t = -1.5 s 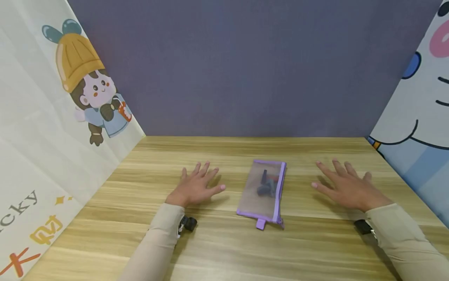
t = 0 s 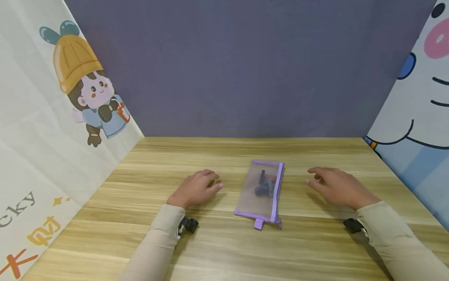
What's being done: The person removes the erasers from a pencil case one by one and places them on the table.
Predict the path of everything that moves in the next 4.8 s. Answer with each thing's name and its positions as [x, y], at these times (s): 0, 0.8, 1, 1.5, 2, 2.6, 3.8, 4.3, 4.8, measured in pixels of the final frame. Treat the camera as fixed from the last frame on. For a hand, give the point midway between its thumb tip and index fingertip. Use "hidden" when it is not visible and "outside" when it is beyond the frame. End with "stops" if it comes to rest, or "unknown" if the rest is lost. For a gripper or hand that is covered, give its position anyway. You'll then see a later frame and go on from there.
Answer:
left hand: [223, 182] [226, 185] [229, 186] [235, 190] [244, 195] [258, 207] [266, 224] stops
right hand: [310, 178] [302, 183] [298, 185] [288, 194] [283, 208] [277, 218] [277, 225] stops

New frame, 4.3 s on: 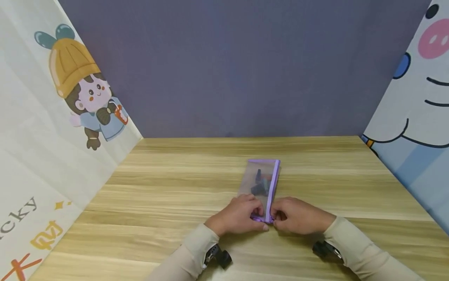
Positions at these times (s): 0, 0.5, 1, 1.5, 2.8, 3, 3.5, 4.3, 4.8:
right hand: [278, 225] [277, 224] [275, 223] [273, 223] [276, 214] stops

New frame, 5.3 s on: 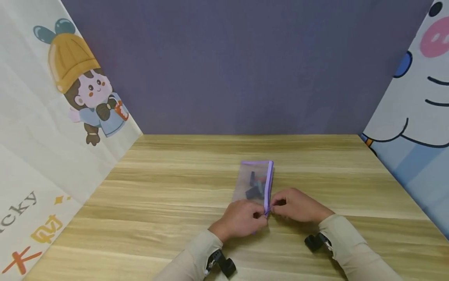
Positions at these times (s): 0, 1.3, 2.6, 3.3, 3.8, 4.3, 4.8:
left hand: [264, 223] [268, 215] stops
right hand: [274, 212] [273, 209] [274, 202] [276, 197] [276, 192] [277, 190] [277, 188]

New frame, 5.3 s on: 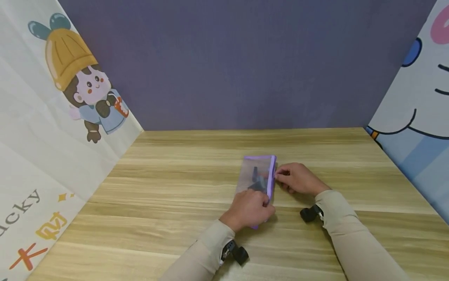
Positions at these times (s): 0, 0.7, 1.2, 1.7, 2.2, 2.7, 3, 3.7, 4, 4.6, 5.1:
right hand: [279, 180] [282, 176] [285, 173] [288, 171] [289, 170] [290, 167] [293, 165] [296, 165] [296, 167] [292, 169] [292, 170]

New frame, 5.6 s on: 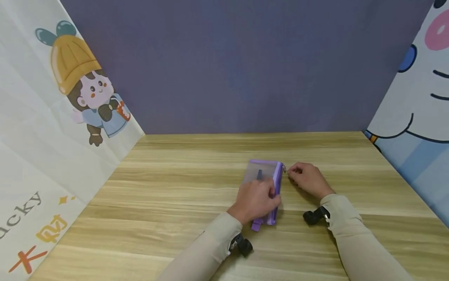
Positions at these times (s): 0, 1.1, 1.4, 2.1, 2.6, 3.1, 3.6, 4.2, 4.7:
left hand: [278, 197] [278, 185] [275, 183] [270, 180] [266, 178] [258, 175] [262, 185] [259, 177] [255, 177]
right hand: [291, 173] [293, 174] [292, 174] [283, 178] stops

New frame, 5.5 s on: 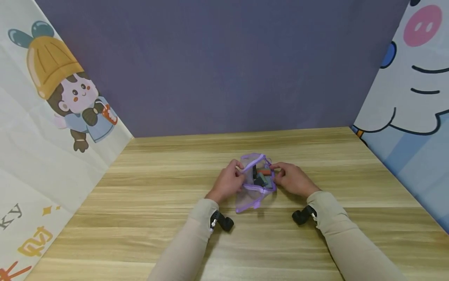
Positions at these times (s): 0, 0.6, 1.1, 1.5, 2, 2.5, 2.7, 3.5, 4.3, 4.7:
right hand: [275, 173] [275, 172] [275, 174] [274, 175] [272, 176] [265, 177] [264, 179] [263, 185] [264, 183] [264, 181]

